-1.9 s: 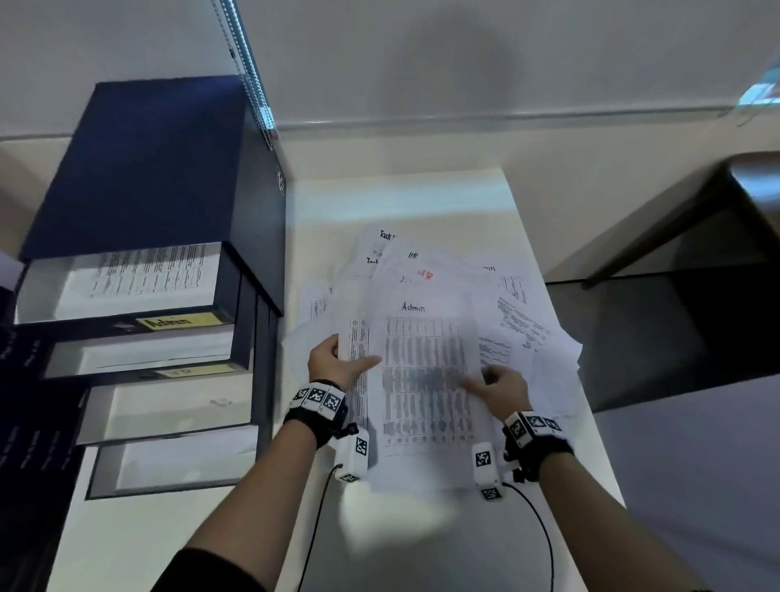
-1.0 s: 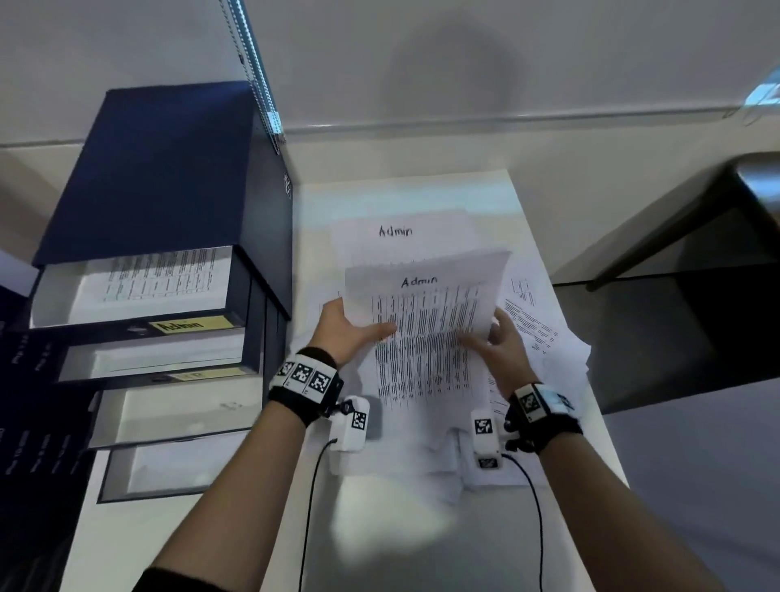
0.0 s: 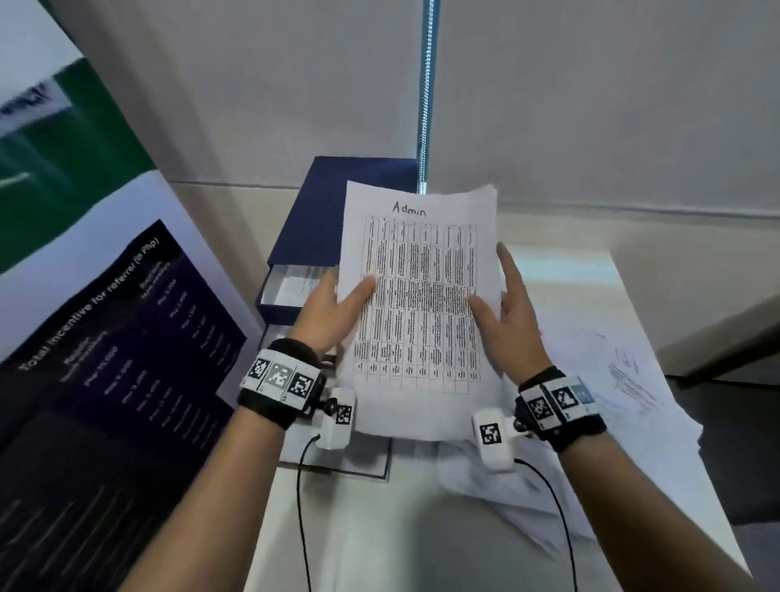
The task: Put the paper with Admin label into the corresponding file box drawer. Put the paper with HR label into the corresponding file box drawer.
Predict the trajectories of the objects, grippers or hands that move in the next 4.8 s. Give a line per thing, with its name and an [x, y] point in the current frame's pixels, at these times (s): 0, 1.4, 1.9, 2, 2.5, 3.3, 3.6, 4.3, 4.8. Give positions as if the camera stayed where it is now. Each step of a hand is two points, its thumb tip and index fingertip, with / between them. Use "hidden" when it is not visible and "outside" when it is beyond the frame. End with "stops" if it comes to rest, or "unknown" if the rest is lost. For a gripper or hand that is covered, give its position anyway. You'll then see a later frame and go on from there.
stack of papers labeled Admin: [418, 311] [340, 290] stops
stack of papers labeled HR: hidden hidden [532, 404] [535, 409] [535, 448] [537, 431] [538, 446] [534, 439] [529, 439]
left hand: [371, 276]/[359, 272] [351, 299]/[344, 322] [483, 364]/[485, 364] [472, 398]/[465, 389] [481, 398]/[479, 391] [485, 398]/[479, 373] [473, 405]/[480, 406] [498, 385]/[491, 363] [511, 392]/[498, 372]
right hand: [473, 298]/[501, 248] [427, 271]/[419, 278] [544, 413]/[572, 377] [547, 417]/[574, 385] [560, 417]/[567, 423] [569, 429]/[583, 423] [583, 429]/[585, 395] [567, 427]/[592, 393] [552, 420]/[581, 403]

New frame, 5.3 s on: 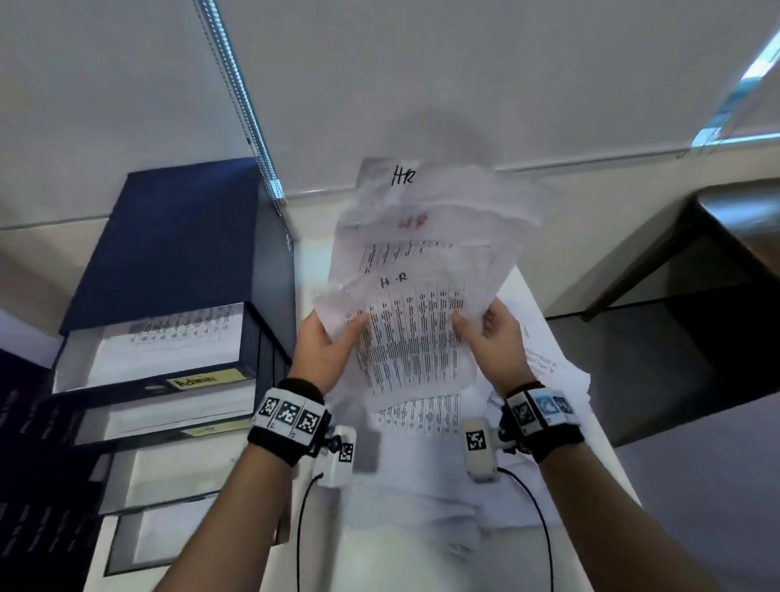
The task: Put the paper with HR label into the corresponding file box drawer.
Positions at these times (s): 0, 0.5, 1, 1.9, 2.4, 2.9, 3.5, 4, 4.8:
stack of papers labeled HR: [414, 320] [407, 340] [408, 353] [407, 362] [413, 377] [413, 350] [218, 387] [174, 516] [171, 415]
left hand: [364, 316]/[356, 301] [338, 334]/[332, 320] [323, 283]/[329, 285] [329, 299]/[321, 310] [382, 352]/[367, 345] [377, 345]/[358, 321] [94, 350]/[52, 322] [47, 553]/[40, 518] [90, 463]/[101, 454]
right hand: [455, 318]/[461, 300] [452, 351]/[450, 347] [451, 363]/[450, 351] [455, 369]/[452, 358] [453, 373]/[454, 366] [429, 356]/[457, 329] [243, 365]/[275, 272] [195, 500]/[188, 479] [191, 423]/[198, 416]

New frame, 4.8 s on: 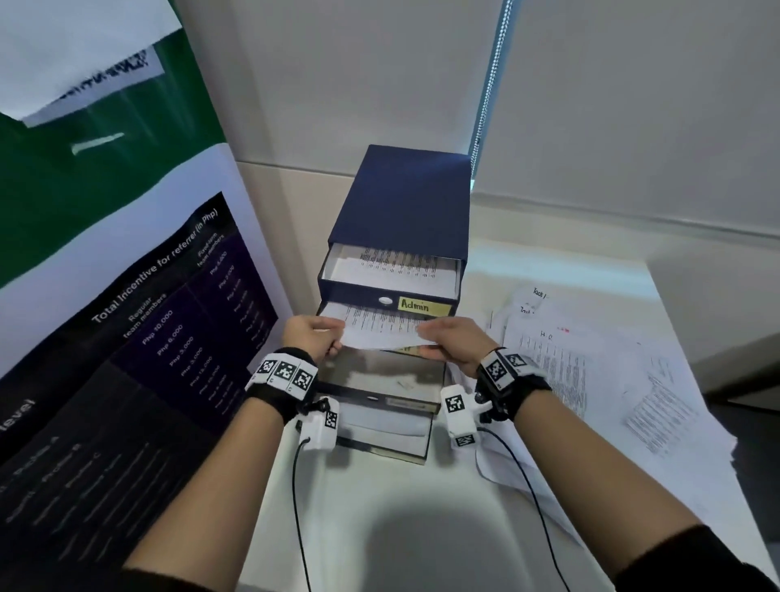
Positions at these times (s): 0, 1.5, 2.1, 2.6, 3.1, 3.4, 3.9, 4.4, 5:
stack of papers labeled HR in black and red: [558, 372] [558, 406] [566, 415] [595, 360] [588, 355] [600, 328] [572, 338] [466, 340] [358, 394]
left hand: [336, 336]/[342, 333] [522, 410]/[497, 401] [524, 401]/[520, 375] [560, 335]/[557, 297] [555, 336]/[556, 319] [555, 313]/[555, 298] [539, 313]/[532, 315] [417, 281]/[386, 240] [302, 368]/[303, 346]
right hand: [419, 332]/[417, 330] [592, 421]/[622, 405] [595, 436]/[598, 446] [617, 386]/[635, 369] [628, 382]/[626, 369] [623, 358]/[632, 350] [602, 354]/[610, 365] [514, 304]/[554, 245] [409, 368]/[400, 354]

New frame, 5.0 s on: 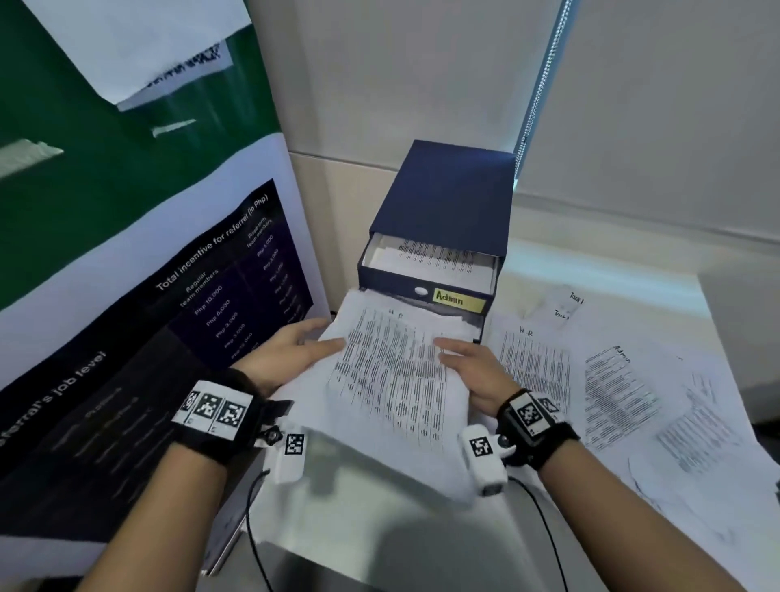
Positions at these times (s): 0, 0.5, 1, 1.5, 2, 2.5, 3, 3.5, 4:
stack of papers labeled HR in black and red: [390, 376] [413, 337] [418, 315] [417, 307] [424, 312] [424, 312] [424, 312] hidden hidden
printed sheet labeled HR: [534, 366] [534, 366] [534, 366] [534, 375] [534, 383] [527, 387] [612, 358] [433, 361] [412, 334]
left hand: [341, 345]/[343, 326] [366, 313]/[363, 308] [374, 317]/[370, 304] [382, 300]/[377, 291] [535, 368]/[536, 361] [512, 379]/[485, 347] [569, 335]/[567, 333] [382, 322]/[403, 305] [363, 338]/[365, 320]
right hand: [440, 358]/[432, 343] [462, 371]/[453, 351] [450, 339]/[445, 339] [452, 310]/[448, 313] [565, 400]/[580, 403] [556, 405]/[565, 401] [641, 380]/[645, 383] [499, 345]/[488, 326] [464, 313]/[463, 310]

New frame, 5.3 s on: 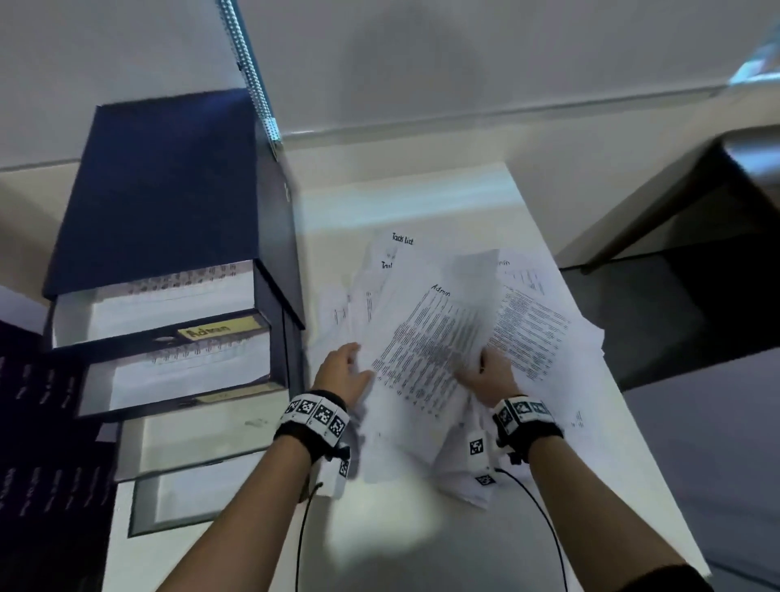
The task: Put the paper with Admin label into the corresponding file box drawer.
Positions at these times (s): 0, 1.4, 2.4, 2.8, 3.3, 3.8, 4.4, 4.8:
second stack of papers labeled Admin: [427, 352] [424, 388] [428, 392] [428, 379] [367, 323] [420, 339] [431, 373] [446, 242]
left hand: [371, 372]/[362, 350] [403, 394]/[374, 335] [395, 389]/[378, 359] [387, 374]/[385, 344] [317, 331]/[318, 322] [375, 331]/[357, 330] [400, 363]/[378, 359] [408, 239]/[377, 249]
right hand: [453, 366]/[469, 371] [473, 399]/[453, 367] [476, 370]/[461, 350] [467, 350]/[469, 343] [460, 377]/[465, 365] [502, 379]/[492, 375] [466, 366]/[473, 360] [502, 248]/[509, 260]

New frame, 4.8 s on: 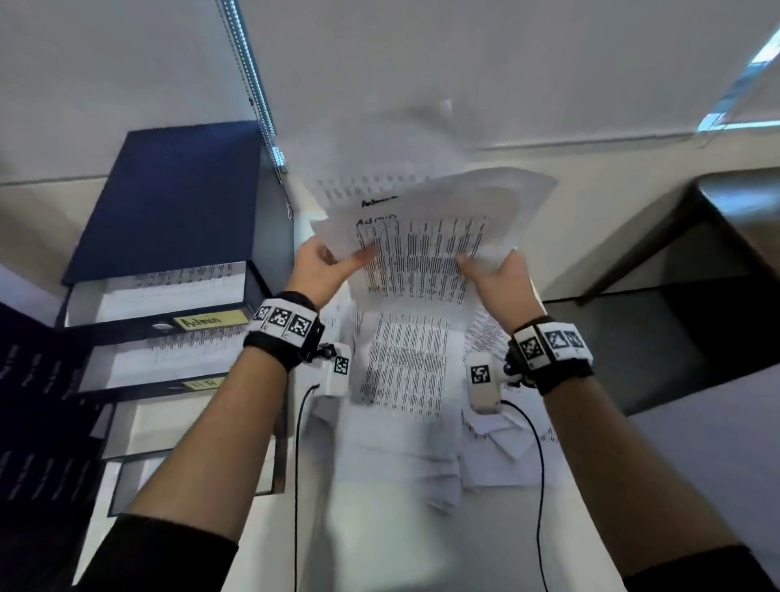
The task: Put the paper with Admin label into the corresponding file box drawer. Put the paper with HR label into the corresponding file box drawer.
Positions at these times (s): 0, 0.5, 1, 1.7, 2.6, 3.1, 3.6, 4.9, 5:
second stack of papers labeled Admin: [420, 256] [434, 286] [420, 336] [200, 374] [199, 286] [151, 300] [164, 301] stops
printed sheet labeled HR: hidden hidden hidden [343, 352] [343, 352] [343, 352] [398, 348] [401, 351] [403, 352]
left hand: [377, 246]/[352, 255] [374, 307]/[307, 265] [384, 336]/[380, 334] [14, 325]/outside [109, 301]/[110, 291] [210, 272]/[216, 294] [368, 366]/[361, 357] [366, 352]/[364, 344] [366, 350]/[368, 349]
right hand: [461, 258]/[467, 268] [451, 301]/[454, 294] [430, 354]/[437, 340] [206, 373]/[186, 354] [206, 293]/[204, 291] [400, 337]/[410, 335] [433, 381]/[461, 349] stops

